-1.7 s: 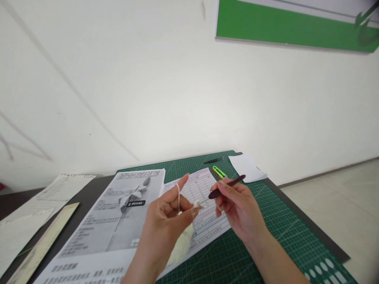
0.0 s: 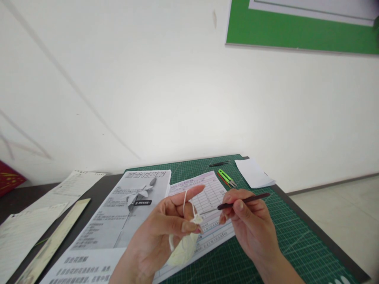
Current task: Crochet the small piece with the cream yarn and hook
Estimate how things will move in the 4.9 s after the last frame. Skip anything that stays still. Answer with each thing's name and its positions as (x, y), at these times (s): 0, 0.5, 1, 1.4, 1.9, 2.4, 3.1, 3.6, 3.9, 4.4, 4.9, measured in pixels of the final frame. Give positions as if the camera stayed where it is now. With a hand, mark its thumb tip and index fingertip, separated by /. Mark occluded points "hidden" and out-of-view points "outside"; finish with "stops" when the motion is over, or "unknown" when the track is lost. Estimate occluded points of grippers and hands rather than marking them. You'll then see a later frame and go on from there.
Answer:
dark-handled crochet hook: (238, 203) (242, 205) (243, 208) (244, 206) (232, 198) (231, 196) (229, 195) (226, 199) (227, 199) (234, 202) (236, 204)
small cream crochet piece: (197, 221) (199, 229) (199, 230) (200, 236) (200, 218) (195, 210) (195, 205) (197, 209) (195, 210) (195, 208) (193, 206)
left hand: (195, 230)/(203, 190) (195, 240)/(208, 195) (194, 244)/(210, 197) (192, 248)/(209, 200) (205, 219)/(204, 194) (196, 213)/(212, 197) (193, 208)/(194, 180) (190, 211)/(194, 186) (189, 213)/(191, 194) (189, 212)/(187, 187) (188, 210)/(191, 198)
right hand: (236, 203)/(231, 203) (243, 206)/(238, 211) (244, 212)/(237, 214) (245, 208)/(239, 213) (229, 190)/(226, 199) (229, 191)/(224, 197) (227, 189)/(224, 194) (226, 188)/(223, 199) (227, 190)/(223, 201) (234, 192)/(231, 204) (235, 195)/(234, 208)

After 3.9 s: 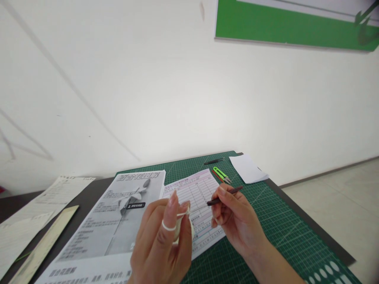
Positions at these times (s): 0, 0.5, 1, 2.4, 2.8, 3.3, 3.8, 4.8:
dark-handled crochet hook: (220, 198) (227, 201) (229, 203) (219, 203) (221, 199) (216, 200) (221, 196) (225, 197)
small cream crochet piece: (186, 213) (186, 211) (185, 208) (189, 208) (192, 211) (188, 210) (195, 203) (199, 208)
left hand: (181, 215)/(178, 198) (181, 214)/(174, 190) (180, 212)/(180, 201) (197, 206)/(185, 176) (203, 211)/(193, 183) (200, 203)/(177, 173) (204, 205)/(196, 180) (196, 201)/(191, 177)
right hand: (219, 189)/(216, 200) (226, 191)/(224, 203) (228, 194)/(227, 207) (215, 202)/(213, 199) (219, 198)/(217, 196) (209, 203)/(209, 196) (207, 202)/(211, 193) (206, 208)/(213, 197)

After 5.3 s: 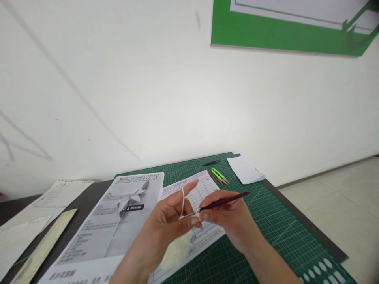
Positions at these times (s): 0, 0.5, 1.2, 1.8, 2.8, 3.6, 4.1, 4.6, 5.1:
dark-handled crochet hook: (218, 203) (216, 208) (215, 207) (213, 206) (216, 201) (227, 240) (213, 212) (217, 210) (224, 207)
small cream crochet piece: (196, 215) (194, 219) (192, 218) (193, 217) (189, 219) (193, 207) (188, 219) (192, 238) (196, 245)
left hand: (199, 213)/(198, 183) (207, 229)/(205, 191) (207, 223)/(199, 183) (197, 220)/(190, 177) (188, 221)/(179, 174) (195, 206)/(158, 174) (191, 222)/(177, 171) (191, 242)/(185, 177) (192, 250)/(186, 180)
right hand: (198, 217)/(204, 207) (196, 222)/(202, 212) (196, 218)/(201, 210) (200, 212)/(201, 207) (214, 200)/(211, 198) (207, 228)/(202, 219) (212, 217)/(208, 212) (221, 203)/(213, 213) (229, 200)/(222, 211)

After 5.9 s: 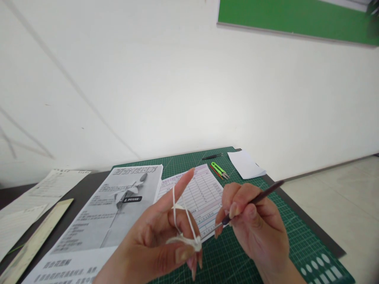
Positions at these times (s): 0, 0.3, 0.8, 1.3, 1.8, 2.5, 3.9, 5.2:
dark-handled crochet hook: (246, 207) (254, 213) (221, 234) (209, 225) (229, 244) (208, 227) (244, 205) (222, 192)
small cream crochet piece: (193, 243) (193, 242) (189, 218) (188, 207) (183, 205) (186, 201) (194, 231) (190, 205)
left hand: (194, 252)/(188, 174) (194, 249)/(190, 174) (195, 214)/(183, 169) (192, 204)/(171, 166) (185, 209)/(172, 166) (183, 200)/(155, 164) (193, 238)/(193, 177) (183, 215)/(193, 180)
right hand: (251, 206)/(239, 217) (254, 216)/(239, 226) (220, 266)/(207, 254) (210, 246)/(202, 234) (212, 232)/(201, 230) (207, 242)/(195, 231) (243, 202)/(233, 211) (219, 187)/(213, 191)

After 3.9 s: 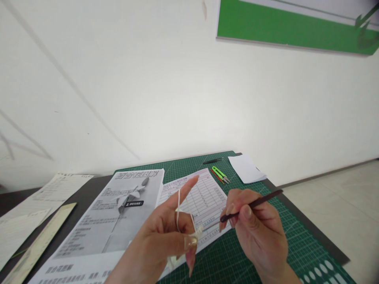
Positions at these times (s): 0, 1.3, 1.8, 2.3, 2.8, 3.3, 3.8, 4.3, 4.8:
dark-handled crochet hook: (244, 208) (223, 196) (221, 198) (222, 198) (217, 201) (215, 204) (219, 199) stops
small cream crochet piece: (196, 234) (193, 208) (194, 213) (187, 218) (180, 207) (179, 211) (185, 212) (190, 207) (194, 205)
left hand: (195, 241)/(194, 181) (185, 218)/(196, 184) (183, 224)/(198, 198) (196, 210)/(177, 172) (196, 207)/(180, 171) (196, 204)/(182, 171) (200, 206)/(176, 177) (196, 203)/(189, 177) (197, 199)/(184, 177)
right hand: (243, 206)/(234, 214) (221, 191)/(215, 195) (218, 192)/(213, 197) (218, 194)/(214, 198) (212, 198)/(211, 202) (213, 200)/(211, 204) (220, 195)/(215, 196) (217, 193)/(214, 194) (204, 205)/(205, 196)

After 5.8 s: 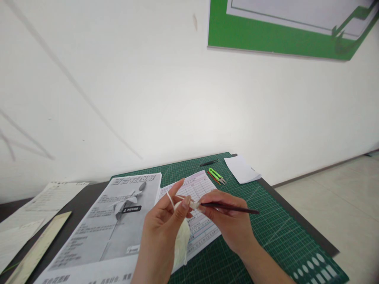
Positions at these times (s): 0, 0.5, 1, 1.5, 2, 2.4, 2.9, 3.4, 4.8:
dark-handled crochet hook: (221, 206) (225, 204) (223, 219) (224, 212) (221, 221) (222, 201) (218, 201) (215, 206) (221, 208)
small cream crochet piece: (191, 204) (193, 209) (196, 225) (200, 230) (187, 220) (211, 218) (205, 223) (207, 227) (198, 221)
left hand: (189, 196)/(184, 181) (187, 203)/(180, 177) (194, 206)/(186, 181) (191, 215)/(184, 176) (185, 206)/(182, 181) (159, 187)/(161, 189) (175, 184)/(186, 186) (143, 186)/(156, 185) (205, 220)/(206, 201)
right hand: (197, 209)/(200, 204) (202, 209)/(205, 206) (199, 221)/(195, 219) (200, 222)/(202, 215) (199, 222)/(194, 221) (209, 220)/(211, 207) (203, 227)/(204, 212) (205, 231)/(203, 216) (201, 221)/(200, 218)

